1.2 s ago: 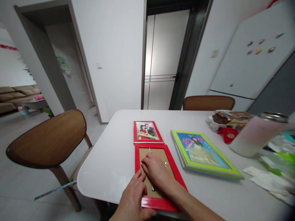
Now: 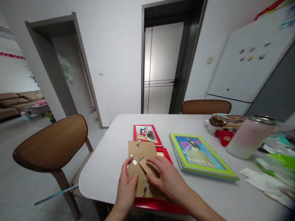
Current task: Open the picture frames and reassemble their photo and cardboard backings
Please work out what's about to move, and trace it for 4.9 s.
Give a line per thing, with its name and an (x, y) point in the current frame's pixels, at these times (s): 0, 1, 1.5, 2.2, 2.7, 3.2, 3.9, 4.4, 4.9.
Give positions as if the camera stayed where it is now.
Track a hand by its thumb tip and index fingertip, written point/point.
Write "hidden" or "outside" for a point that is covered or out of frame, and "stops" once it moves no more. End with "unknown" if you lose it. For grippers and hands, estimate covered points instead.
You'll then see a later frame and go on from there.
red picture frame (purple wedding photo): (160, 179) (163, 174) (159, 177) (157, 176) (160, 177) (159, 176) (158, 174) stops
brown cardboard backing with stand: (145, 169) (111, 173) (111, 173) (111, 173) (111, 173) (111, 173) (119, 170) (154, 172) (156, 171)
purple wedding photo with cream printed back: (160, 155) (153, 166) (132, 173) (134, 161) (165, 177) (158, 172) (156, 172) hidden hidden
left hand: (136, 173)/(131, 159) (170, 195)/(170, 170) (117, 185)/(113, 170) (136, 182)/(139, 163) (140, 179)/(135, 164) (139, 199)/(137, 175) (115, 196)/(116, 178) (149, 212)/(148, 176) (156, 211)/(155, 195)
right hand: (153, 171)/(149, 159) (170, 165)/(170, 151) (175, 172)/(173, 164) (142, 160)/(138, 154) (169, 165)/(163, 155) (164, 159)/(163, 157) (134, 193)/(126, 172) (169, 196)/(164, 182) (171, 186)/(165, 175)

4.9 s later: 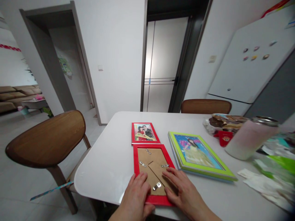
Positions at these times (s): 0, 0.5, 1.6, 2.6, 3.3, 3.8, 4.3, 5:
red picture frame (purple wedding photo): (154, 173) (150, 174) (151, 174) (150, 174) (150, 173) (201, 151) (228, 130) (201, 150)
brown cardboard backing with stand: (153, 172) (149, 172) (148, 172) (145, 172) (148, 172) (208, 147) (244, 128) hidden
left hand: (152, 210)/(152, 194) (147, 209)/(148, 196) (151, 210)/(147, 197) (148, 212)/(145, 196) (148, 206)/(142, 193) (194, 177)/(170, 148) (216, 167)/(200, 145) (165, 153)/(162, 141)
right hand: (168, 186)/(162, 175) (166, 181)/(162, 174) (162, 179)/(156, 171) (144, 167)/(138, 164) (156, 146)/(155, 146) (185, 159)/(175, 152) unknown

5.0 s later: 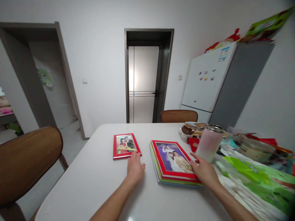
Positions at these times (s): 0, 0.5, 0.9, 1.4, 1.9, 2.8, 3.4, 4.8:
red picture frame (couple photo, red dress): (126, 145) (128, 187) (125, 188) (120, 183) (125, 187) (125, 188) stops
brown cardboard backing with stand: hidden hidden hidden (111, 184) (114, 187) (120, 188) (117, 190) (60, 205)
photo of couple in red dress and dark suit: (125, 144) (128, 183) (125, 183) hidden hidden hidden hidden (127, 183)
left hand: (144, 167)/(142, 155) (132, 214)/(133, 199) outside/(129, 205) (107, 213)/(103, 192) outside/(117, 200) outside/(113, 214) outside/(114, 215) (128, 213)/(125, 185)
right hand: (190, 159)/(188, 154) (144, 182)/(140, 172) (143, 177)/(143, 166) (125, 197)/(122, 184) (121, 204)/(116, 205) (121, 169)/(118, 166) (132, 182)/(129, 179) (136, 179)/(142, 162)

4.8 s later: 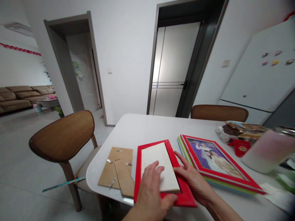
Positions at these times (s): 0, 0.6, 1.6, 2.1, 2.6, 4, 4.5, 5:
red picture frame (couple photo, red dress): (161, 172) (160, 175) (161, 177) (159, 176) (157, 176) (157, 173) (160, 175) (158, 175)
brown cardboard backing with stand: (118, 168) (118, 168) (118, 168) (118, 168) (118, 168) (158, 167) (160, 170) (156, 169)
photo of couple in red dress and dark suit: (158, 167) (132, 168) (156, 166) (159, 172) (154, 173) hidden hidden hidden
left hand: (165, 191)/(161, 168) (120, 176)/(117, 164) (143, 170)/(137, 158) (145, 192)/(145, 172) (120, 196)/(118, 172) (158, 192)/(156, 180) (156, 192)/(155, 179) (146, 185)/(152, 184)
right hand: (174, 165)/(175, 152) (175, 172)/(172, 163) (165, 164)/(161, 151) (169, 164)/(163, 154) (154, 169)/(153, 160) (168, 169)/(163, 166) (172, 173)/(166, 169) (163, 187)/(154, 189)

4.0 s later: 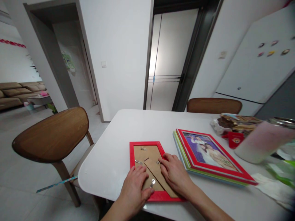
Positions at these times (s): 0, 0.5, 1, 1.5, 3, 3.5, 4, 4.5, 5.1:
red picture frame (couple photo, red dress): (152, 169) (155, 172) (153, 173) (153, 173) (151, 174) (152, 176) (150, 172) (171, 152) (217, 150)
brown cardboard backing with stand: (151, 168) (153, 171) (148, 172) (148, 174) (146, 175) (147, 175) (148, 174) hidden hidden
photo of couple in red dress and dark suit: hidden hidden hidden hidden hidden hidden hidden (173, 148) (215, 148)
left hand: (152, 190)/(151, 177) (151, 190)/(149, 176) (141, 184)/(147, 182) (139, 184)/(145, 184) (136, 186)/(145, 184) (149, 199)/(146, 189) (150, 202)/(144, 190) (175, 168)/(158, 148) (205, 168)/(197, 152)
right hand: (163, 165)/(159, 162) (167, 170)/(162, 165) (158, 185)/(148, 187) (158, 188)/(151, 190) (139, 162)/(138, 166) (144, 151)/(143, 153) (161, 142)/(159, 144) (188, 153)/(169, 145) (230, 147)/(225, 151)

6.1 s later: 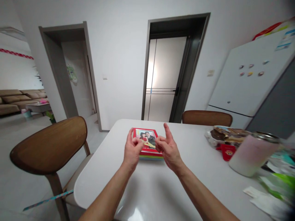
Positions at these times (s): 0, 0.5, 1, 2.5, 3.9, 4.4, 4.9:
red picture frame (couple photo, red dress): (147, 141) (147, 141) (147, 141) (154, 196) (149, 194) stops
left hand: (142, 142)/(132, 131) (138, 137)/(147, 150) (138, 151)/(143, 156) (135, 195)/(133, 176) unknown
right hand: (158, 139)/(165, 125) (160, 140)/(155, 152) (148, 155)/(146, 149) (167, 188)/(162, 184) (136, 182)/(136, 180) (152, 210)/(144, 205) (154, 200)/(150, 183)

